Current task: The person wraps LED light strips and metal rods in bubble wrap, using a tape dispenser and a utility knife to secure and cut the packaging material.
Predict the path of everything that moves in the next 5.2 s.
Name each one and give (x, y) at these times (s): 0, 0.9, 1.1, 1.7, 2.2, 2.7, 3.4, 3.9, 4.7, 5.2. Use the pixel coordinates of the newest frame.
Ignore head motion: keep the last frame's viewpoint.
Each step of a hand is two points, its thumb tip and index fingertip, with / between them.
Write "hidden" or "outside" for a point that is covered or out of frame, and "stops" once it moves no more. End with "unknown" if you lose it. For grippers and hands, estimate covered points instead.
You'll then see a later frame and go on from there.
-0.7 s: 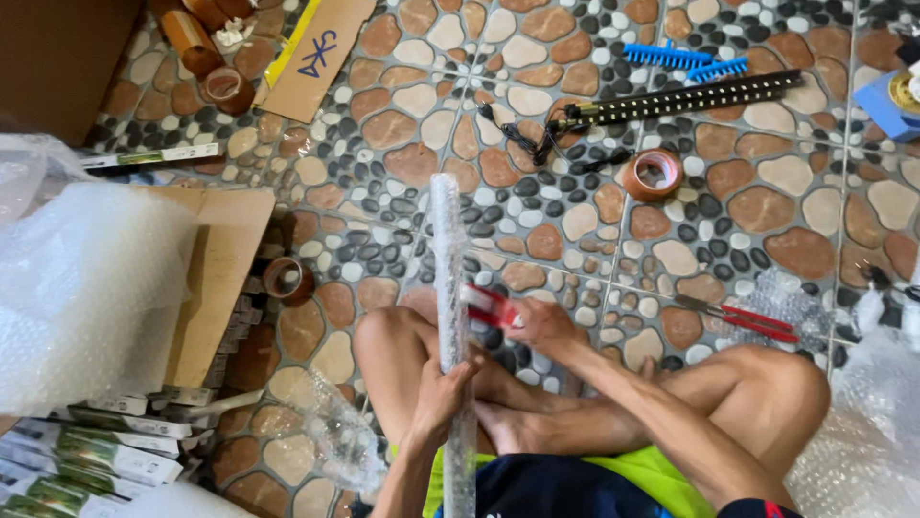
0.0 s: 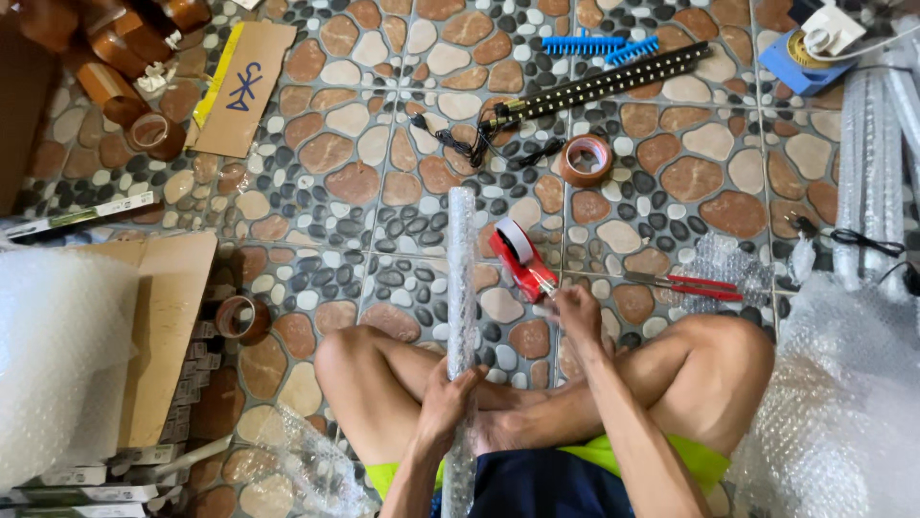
bubble-wrapped LED light strip: (460, 360) (478, 342) (482, 346) (437, 346) (441, 320) (472, 322) (475, 275) (474, 247) (497, 268) (853, 300)
left hand: (485, 372)/(477, 377) (495, 402)/(495, 391) (490, 413)/(492, 410) (463, 374)/(458, 379) (470, 342)/(460, 353) (504, 368)/(499, 363) (500, 256)/(486, 271) (490, 233)/(480, 247) (521, 290)/(508, 320) (544, 341)/(540, 325)
right hand: (558, 294)/(560, 293) (486, 273)/(503, 267) (501, 272)/(487, 254) (546, 284)/(550, 272) (568, 300)/(576, 304) (474, 337)/(478, 297) (546, 281)/(546, 277) (543, 322)/(555, 324) (514, 425)/(506, 413) (821, 356)/(831, 319)

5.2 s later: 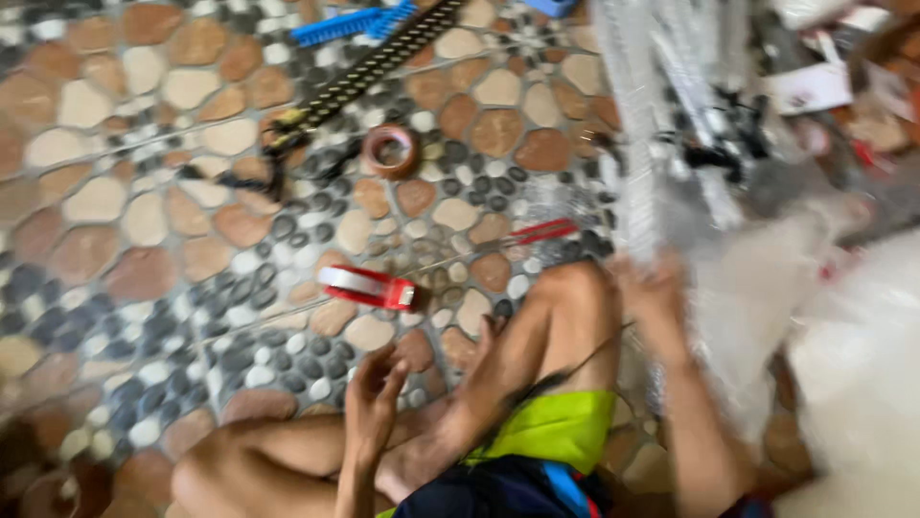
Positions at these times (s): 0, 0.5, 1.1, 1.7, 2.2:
red tape dispenser: (368, 288) (368, 288) (359, 253) (323, 188) (323, 188)
cut bubble wrap sheet: outside outside outside outside (304, 338)
left hand: (401, 377)/(395, 358) outside outside (50, 495)/(67, 488) (225, 384)/(247, 370)
right hand: (636, 275)/(633, 238) (444, 254)/(456, 198) (380, 287)/(407, 256) (379, 312)/(379, 269) (426, 289)/(400, 277)

